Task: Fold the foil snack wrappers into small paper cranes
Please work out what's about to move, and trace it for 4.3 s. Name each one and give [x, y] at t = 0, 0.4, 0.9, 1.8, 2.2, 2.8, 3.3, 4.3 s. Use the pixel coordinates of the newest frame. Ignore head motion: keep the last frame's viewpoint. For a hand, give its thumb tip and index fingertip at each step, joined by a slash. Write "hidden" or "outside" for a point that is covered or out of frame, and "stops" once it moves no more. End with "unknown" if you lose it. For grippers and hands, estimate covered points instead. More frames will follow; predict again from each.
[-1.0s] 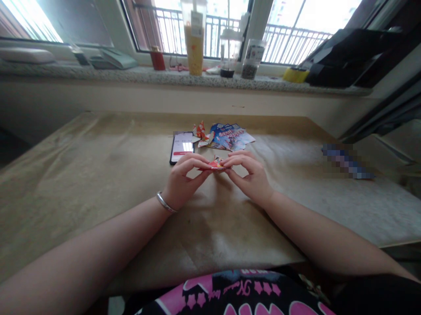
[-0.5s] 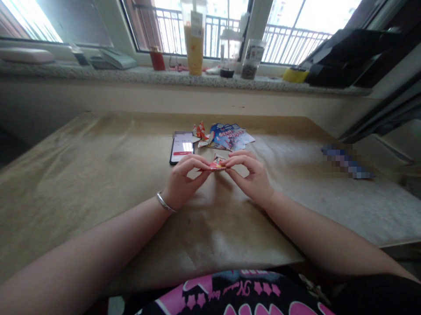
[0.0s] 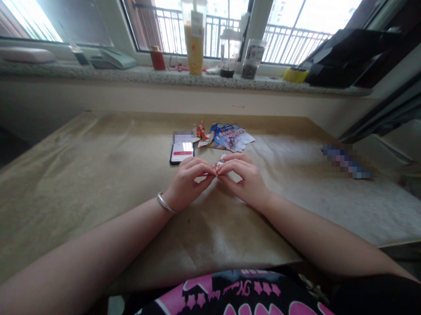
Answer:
left hand: [215, 176]/[214, 176] [216, 176]/[214, 176] [214, 177]/[212, 179] [214, 178]/[210, 180] [214, 178]/[212, 180] [214, 178]/[211, 181] [216, 179]/[212, 182] [211, 176]/[207, 181]

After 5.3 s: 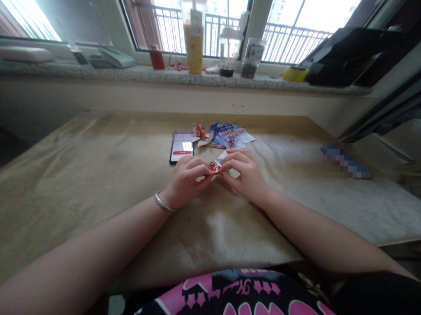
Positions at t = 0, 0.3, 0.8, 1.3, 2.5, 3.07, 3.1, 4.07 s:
left hand: [213, 175]/[209, 178] [213, 172]/[210, 175] [210, 171]/[211, 168] [206, 168]/[201, 151] [210, 172]/[199, 142] [208, 172]/[207, 166] [208, 172]/[206, 166] [207, 171]/[203, 160]
right hand: [224, 171]/[220, 173] [227, 169]/[224, 168] [224, 173]/[222, 171] [225, 171]/[223, 167] [223, 175]/[219, 174] [223, 170]/[225, 153] [223, 171]/[224, 154] unknown

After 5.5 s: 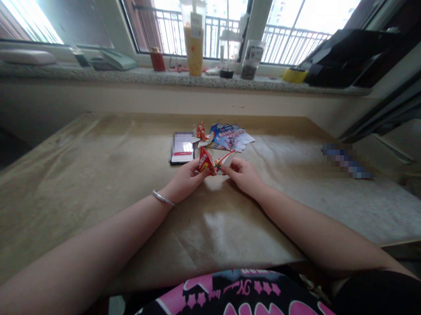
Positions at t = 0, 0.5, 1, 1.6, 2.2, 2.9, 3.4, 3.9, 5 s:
right hand: [219, 168]/[218, 167] [217, 169]/[220, 168] [215, 170]/[220, 172] [215, 170]/[220, 166] [215, 170]/[219, 165] [212, 173]/[215, 165] [212, 176]/[213, 168] [212, 172]/[214, 169] [218, 169]/[219, 168]

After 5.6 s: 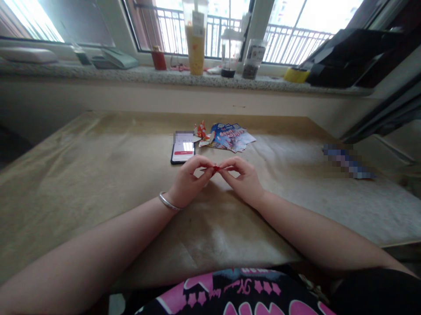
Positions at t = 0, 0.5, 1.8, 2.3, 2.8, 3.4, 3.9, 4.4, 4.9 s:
red and white folded snack wrapper: [216, 169] [216, 172] [214, 175] [216, 176] stops
left hand: [213, 169]/[213, 169] [214, 172]/[214, 174] [217, 169]/[213, 165] [220, 171]/[219, 162] [219, 170]/[217, 165] [213, 173]/[218, 160] [213, 177]/[218, 165] [215, 180]/[219, 167] [215, 186]/[218, 167]
right hand: [219, 171]/[220, 170] [221, 173]/[219, 173] [216, 169]/[217, 170] [218, 167]/[220, 167] [217, 169]/[218, 167] [219, 169]/[219, 166] [220, 173]/[217, 167] [218, 178]/[217, 165] [217, 185]/[216, 165]

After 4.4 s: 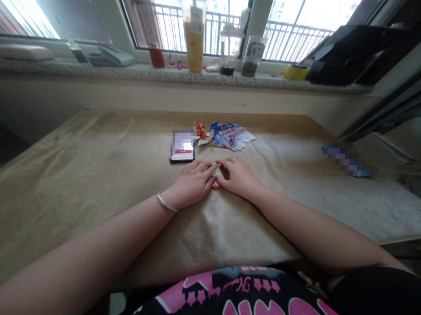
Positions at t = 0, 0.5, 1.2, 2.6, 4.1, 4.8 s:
left hand: [214, 179]/[218, 165] [214, 185]/[217, 166] [211, 186]/[218, 166] [212, 180]/[217, 173] [211, 182]/[217, 175] [207, 186]/[218, 177]
right hand: [217, 177]/[216, 163] [216, 184]/[215, 163] [216, 190]/[216, 164] [221, 176]/[215, 170] [221, 177]/[217, 177] [230, 178]/[223, 180]

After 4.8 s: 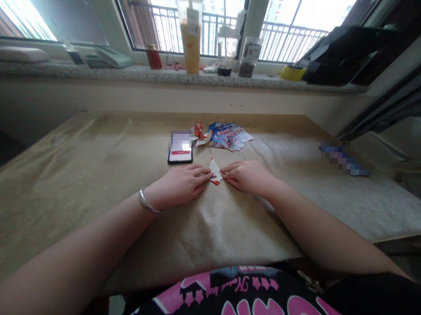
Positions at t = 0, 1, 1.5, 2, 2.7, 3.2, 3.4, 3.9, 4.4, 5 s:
left hand: [204, 187]/[215, 177] [201, 182]/[210, 180] [203, 182]/[211, 178] [204, 182]/[208, 179] [203, 177]/[201, 179] [204, 175]/[205, 176] [206, 176]/[207, 176] [202, 175]/[206, 176] [202, 174]/[201, 177] [202, 173]/[204, 174]
right hand: [228, 179]/[221, 180] [216, 171]/[210, 160] [213, 182]/[212, 162] [222, 182]/[216, 180] [221, 176]/[219, 177] [216, 177]/[218, 178] [216, 176]/[218, 178] [224, 178]/[224, 178] [223, 176]/[223, 177] [220, 176]/[219, 173]

